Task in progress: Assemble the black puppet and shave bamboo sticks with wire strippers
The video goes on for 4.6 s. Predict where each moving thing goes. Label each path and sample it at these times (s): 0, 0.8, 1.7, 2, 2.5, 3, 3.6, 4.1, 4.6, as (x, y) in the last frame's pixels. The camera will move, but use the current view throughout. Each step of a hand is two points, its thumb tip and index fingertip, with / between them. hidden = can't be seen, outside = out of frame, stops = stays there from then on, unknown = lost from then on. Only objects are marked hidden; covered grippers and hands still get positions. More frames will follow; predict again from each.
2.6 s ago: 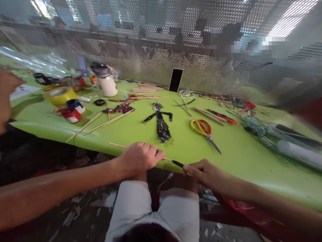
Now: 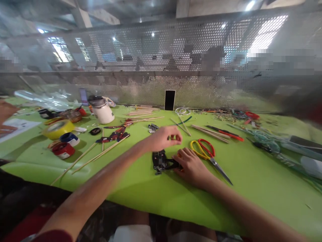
black wire strippers with orange-yellow handles: (176, 164) (178, 165) (193, 149) (199, 146) (200, 144) stops
thin bamboo stick: hidden hidden hidden hidden hidden (145, 107) (156, 132) (154, 136) (155, 139)
right hand: (174, 169)/(172, 158) (176, 169)/(175, 158) (186, 148)/(188, 151) (189, 146)/(191, 151) (190, 144)/(191, 150) (190, 144)/(190, 148) stops

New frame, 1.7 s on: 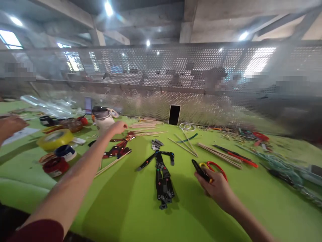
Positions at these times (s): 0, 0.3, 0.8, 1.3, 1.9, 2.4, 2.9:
black wire strippers with orange-yellow handles: (204, 175) (211, 172) (211, 169) (215, 173) stops
thin bamboo stick: hidden hidden hidden (150, 122) (163, 155) (161, 159) (163, 164)
right hand: (196, 173)/(198, 176) (199, 171)/(200, 176) (200, 169)/(201, 175) (202, 170)/(200, 174) (203, 170)/(201, 171) stops

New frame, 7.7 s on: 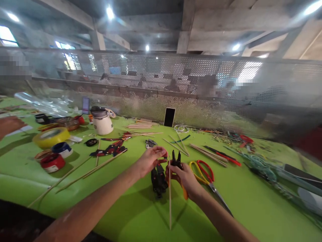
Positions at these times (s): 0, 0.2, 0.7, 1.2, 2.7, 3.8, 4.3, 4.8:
black wire strippers with orange-yellow handles: (177, 166) (176, 169) (175, 171) (175, 165) (184, 176) (180, 174) stops
thin bamboo stick: (170, 194) (176, 187) (166, 195) (137, 166) (150, 166) (155, 164) stops
left hand: (167, 151)/(165, 151) (171, 155)/(168, 156) (167, 153)/(164, 154) (159, 149)/(158, 149) (168, 170)/(172, 172) (167, 164)/(168, 164) stops
right hand: (169, 164)/(168, 165) (168, 167)/(167, 165) (165, 165)/(165, 166) (169, 168)/(175, 175) (186, 183)/(189, 191) (175, 181)/(183, 188) (173, 181)/(181, 185) (174, 187)/(173, 182)

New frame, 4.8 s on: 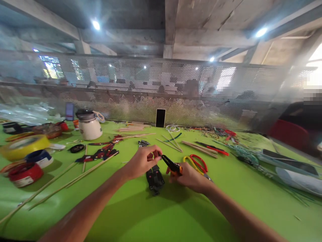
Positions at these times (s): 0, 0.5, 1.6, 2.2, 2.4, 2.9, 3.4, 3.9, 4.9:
black wire strippers with orange-yellow handles: (174, 167) (175, 166) (182, 163) (182, 163) (182, 163) (184, 166) (186, 169) (188, 171) (189, 169)
thin bamboo stick: (149, 158) hidden (145, 157) (145, 160) (145, 160) (142, 165) (139, 169) (145, 167) (149, 167)
left hand: (161, 158)/(161, 157) (158, 155)/(157, 153) (162, 157)/(163, 163) (162, 157)/(163, 163) (162, 158)/(163, 165) (166, 165)/(164, 172) (166, 167)/(164, 174) (168, 170)/(167, 173) (167, 167)/(168, 174)
right hand: (171, 182)/(169, 178) (175, 161)/(179, 177) (181, 166)/(179, 156) (182, 166)/(179, 157) (181, 166)/(179, 157) (183, 171)/(182, 160) (183, 173)/(184, 168) (185, 174)/(190, 177) (187, 174)/(186, 164)

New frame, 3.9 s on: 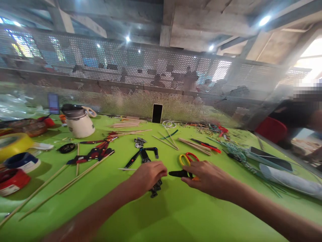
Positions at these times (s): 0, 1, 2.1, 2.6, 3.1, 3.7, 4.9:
black wire strippers with orange-yellow handles: (186, 174) (188, 176) (188, 176) (187, 176) (187, 176) (185, 176) (179, 174)
left hand: (166, 174)/(165, 175) (167, 175)/(167, 180) (167, 177)/(168, 180) (167, 177)/(167, 182) (167, 177)/(167, 183) (166, 175)/(163, 180) (161, 170)/(158, 175)
right hand: (183, 178)/(187, 179) (187, 182)/(185, 169) (186, 182)/(185, 167) (187, 182)/(185, 168) (187, 182)/(185, 168) (184, 182)/(183, 164) (178, 178)/(177, 165)

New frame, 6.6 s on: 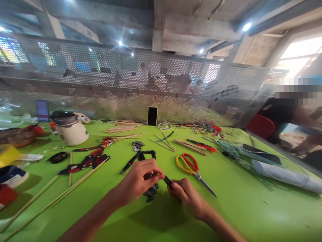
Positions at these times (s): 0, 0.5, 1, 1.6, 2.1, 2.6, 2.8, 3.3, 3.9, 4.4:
black wire strippers with orange-yellow handles: (173, 186) (191, 180) (191, 197) (192, 201) (197, 206) (196, 209) (197, 209) (197, 210) (197, 206) (197, 207)
thin bamboo stick: hidden hidden (134, 204) (135, 209) (133, 218) (130, 221) (131, 221) (130, 225) (129, 221) (120, 226)
left hand: (163, 176)/(162, 179) (159, 184)/(166, 184) (160, 199)/(167, 201) (162, 203)/(170, 209) (163, 213)/(172, 217) (164, 218)/(171, 224) (165, 218)/(172, 225) (165, 221)/(172, 227) (171, 214)/(169, 219) (168, 214)/(165, 228)
right hand: (170, 183)/(178, 197) (186, 187)/(186, 170) (189, 205)/(182, 179) (190, 209)/(182, 183) (192, 215)/(183, 188) (191, 218)/(182, 190) (192, 219)/(183, 191) (194, 221)/(186, 193) (196, 215)/(192, 187) (194, 218)/(190, 191)

